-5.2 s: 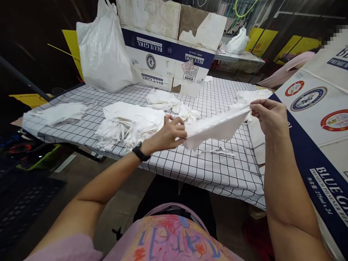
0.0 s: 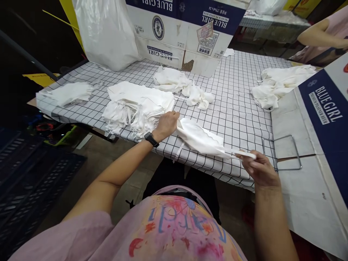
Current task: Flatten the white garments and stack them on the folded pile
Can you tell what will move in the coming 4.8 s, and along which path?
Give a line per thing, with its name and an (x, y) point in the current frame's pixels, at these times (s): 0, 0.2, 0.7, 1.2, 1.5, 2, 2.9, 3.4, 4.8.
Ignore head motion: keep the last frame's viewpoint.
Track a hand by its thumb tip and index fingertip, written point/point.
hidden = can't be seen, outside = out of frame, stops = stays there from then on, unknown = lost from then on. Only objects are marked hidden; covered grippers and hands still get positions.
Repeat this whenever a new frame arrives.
white bra top with straps: (201, 139) (200, 138) (193, 137) (194, 136) (188, 133) (189, 134) (213, 124) (205, 140) (206, 138)
left hand: (174, 118)/(177, 120) (172, 120)/(175, 121) (169, 113)/(172, 112) (179, 108)/(179, 108) (185, 110)/(186, 110) (189, 112)/(191, 113) (175, 98)/(178, 100) (177, 126)/(179, 128) (186, 118)/(184, 122)
right hand: (249, 159)/(249, 162) (317, 173)/(283, 173) (305, 172)/(263, 170) (207, 143)/(208, 145) (184, 130)/(194, 121) (187, 122)/(192, 111) (244, 116)/(241, 111) (224, 131)/(227, 131) (184, 134)/(182, 130)

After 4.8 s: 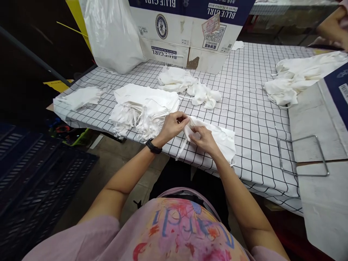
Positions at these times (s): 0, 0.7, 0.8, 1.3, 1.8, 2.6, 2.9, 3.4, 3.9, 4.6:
white bra top with straps: (212, 139) (208, 136) (208, 137) (201, 138) (203, 139) (205, 141) (214, 136) (230, 125) (230, 118) (216, 115)
left hand: (190, 119)/(189, 123) (179, 113)/(180, 116) (179, 114)/(179, 117) (182, 118)/(181, 121) (179, 126)/(179, 128) (211, 128)/(213, 122) (220, 121)/(214, 125) (193, 107)/(189, 109) (190, 88)/(185, 88) (183, 90)/(176, 88)
right hand: (189, 135)/(187, 131) (226, 146)/(232, 150) (236, 161)/(240, 164) (210, 137)/(210, 136) (223, 137)/(225, 130) (227, 121)/(225, 124) (241, 113)/(240, 121) (285, 104)/(281, 110) (296, 111)/(293, 116) (266, 117)/(268, 122)

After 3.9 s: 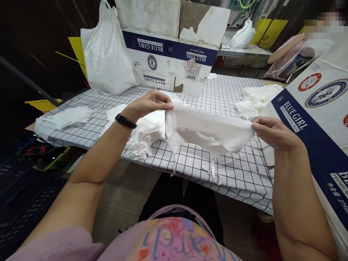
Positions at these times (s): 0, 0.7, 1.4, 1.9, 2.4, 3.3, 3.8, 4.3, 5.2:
white bra top with straps: (208, 131) (198, 129) (225, 103) (255, 93) (221, 150) (201, 145) (196, 143) stops
left hand: (175, 110)/(171, 109) (169, 111)/(164, 110) (169, 71)/(172, 66) (157, 52)/(160, 34) (152, 103)/(147, 87) (182, 132)/(187, 130) (219, 153)/(224, 147) (223, 160)/(229, 151) (225, 165)/(230, 150)
right hand: (250, 125)/(251, 129) (234, 130)/(238, 134) (291, 90)/(302, 79) unknown

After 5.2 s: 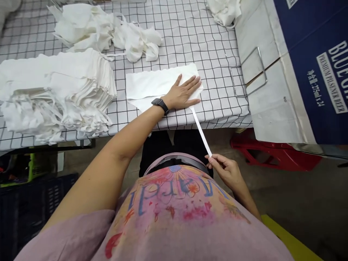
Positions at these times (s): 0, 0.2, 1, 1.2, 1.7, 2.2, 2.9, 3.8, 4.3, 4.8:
right hand: (210, 158)/(206, 159) (213, 159)/(209, 154) (194, 125)/(193, 126) (197, 129)/(194, 133) (213, 159)/(208, 154) (228, 165)/(223, 157) (203, 112)/(201, 111) (181, 86)/(181, 93) (185, 84)/(186, 89) (184, 80)/(186, 87)

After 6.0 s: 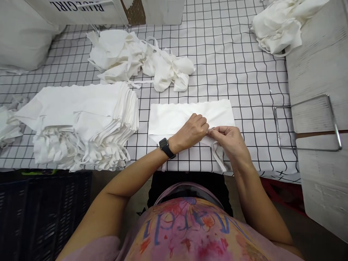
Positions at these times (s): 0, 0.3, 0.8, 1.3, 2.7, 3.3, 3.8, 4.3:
white bra top with straps: (191, 123) (191, 123) (191, 122) (191, 124) (189, 141) (183, 146) (181, 143) (183, 137)
left hand: (205, 125)/(201, 133) (206, 125)/(202, 132) (207, 127)/(203, 132) (199, 134)/(203, 129) (168, 152)/(169, 146) (155, 159)/(167, 155) (175, 207)/(179, 201) (177, 196)/(176, 198)
right hand: (207, 130)/(209, 137) (208, 130)/(209, 136) (212, 128)/(213, 135) (224, 162)/(224, 152) (192, 230)/(188, 215) (192, 244)/(180, 229) (169, 206)/(174, 216) (172, 181)/(173, 182)

